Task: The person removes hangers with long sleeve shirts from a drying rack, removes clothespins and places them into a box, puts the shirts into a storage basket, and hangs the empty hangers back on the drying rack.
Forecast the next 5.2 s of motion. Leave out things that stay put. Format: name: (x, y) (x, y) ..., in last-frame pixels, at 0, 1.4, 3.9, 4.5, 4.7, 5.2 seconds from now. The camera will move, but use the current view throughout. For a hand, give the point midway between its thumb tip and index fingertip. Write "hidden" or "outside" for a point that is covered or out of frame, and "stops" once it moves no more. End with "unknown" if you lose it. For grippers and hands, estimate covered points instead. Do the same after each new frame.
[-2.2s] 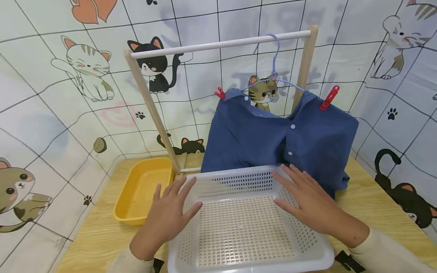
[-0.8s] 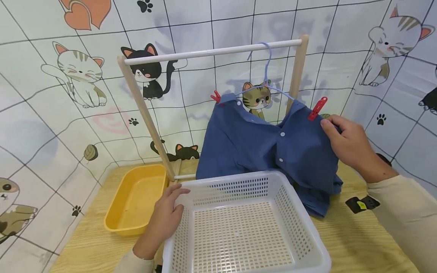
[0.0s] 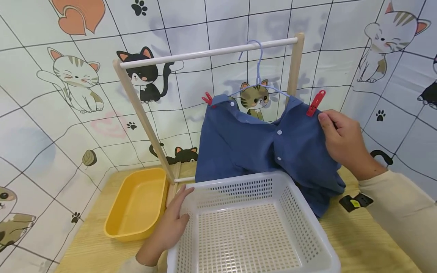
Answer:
blue long sleeve shirt: (269, 148) (265, 173) (260, 237) (256, 219) stops
light blue wire hanger: (259, 83) (251, 121) (230, 181) (237, 164) stops
red clothespin: (208, 99) (181, 143) (151, 259) (173, 204) stops
red clothespin: (315, 103) (314, 138) (293, 176) (291, 169) stops
right hand: (323, 116) (320, 151) (305, 188) (299, 179) stops

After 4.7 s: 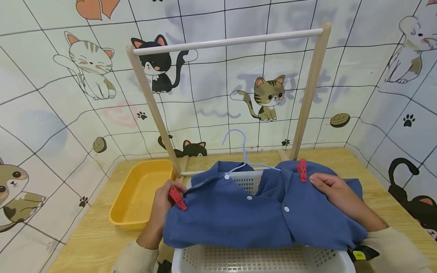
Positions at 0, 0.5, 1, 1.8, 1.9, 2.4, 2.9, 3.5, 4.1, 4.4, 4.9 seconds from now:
left hand: (181, 187) (183, 191) (181, 194) (179, 193) (179, 192) (182, 195) (182, 196) (184, 195) (185, 194) (185, 193) (183, 190)

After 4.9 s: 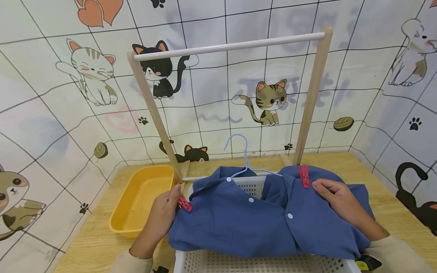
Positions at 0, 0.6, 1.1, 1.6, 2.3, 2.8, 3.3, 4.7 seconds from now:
red clothespin: (184, 204) (182, 201) (183, 201) (183, 202) (182, 203) (181, 202) (179, 202) (169, 195)
left hand: (184, 196) (181, 194) (179, 195) (178, 196) (176, 197) (176, 196) (175, 195) (165, 191)

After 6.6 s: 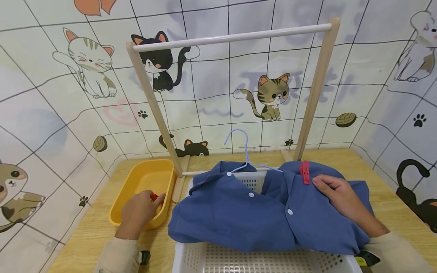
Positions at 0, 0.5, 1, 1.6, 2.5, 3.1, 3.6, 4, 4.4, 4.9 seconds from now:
light blue wire hanger: (247, 163) (247, 164) (248, 163) (247, 163) (240, 139) (242, 159) stops
red clothespin: (154, 197) (155, 201) (157, 203) (160, 207) stops
left hand: (163, 202) (162, 207) (163, 208) (193, 176) (266, 166) (299, 172) (303, 174) (306, 175) (308, 174) (310, 177)
right hand: (316, 185) (315, 185) (315, 185) (315, 185) (310, 191) stops

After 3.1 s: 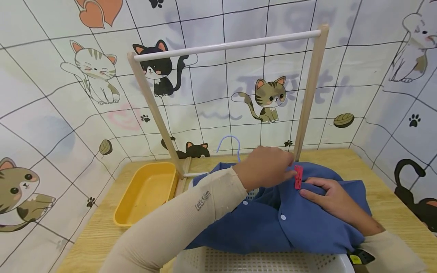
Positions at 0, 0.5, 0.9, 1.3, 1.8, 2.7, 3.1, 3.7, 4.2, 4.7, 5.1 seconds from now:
light blue wire hanger: (239, 160) (240, 162) (239, 163) (239, 163) (238, 163) (239, 163) (238, 158) (263, 173) (240, 170) stops
red clothespin: (298, 177) (297, 178) (298, 179) (298, 179) (298, 178) (295, 174) (296, 163) (284, 144) (247, 142) (216, 145) (191, 156)
left hand: (293, 173) (297, 175) (300, 175) (302, 175) (304, 178) (303, 172) (301, 164) (290, 149) (254, 148) (222, 150) (195, 158)

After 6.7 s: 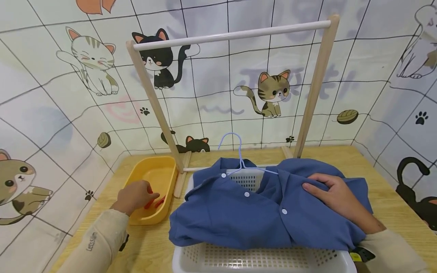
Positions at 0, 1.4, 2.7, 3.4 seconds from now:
left hand: (156, 198) (157, 182) (216, 186) (213, 192)

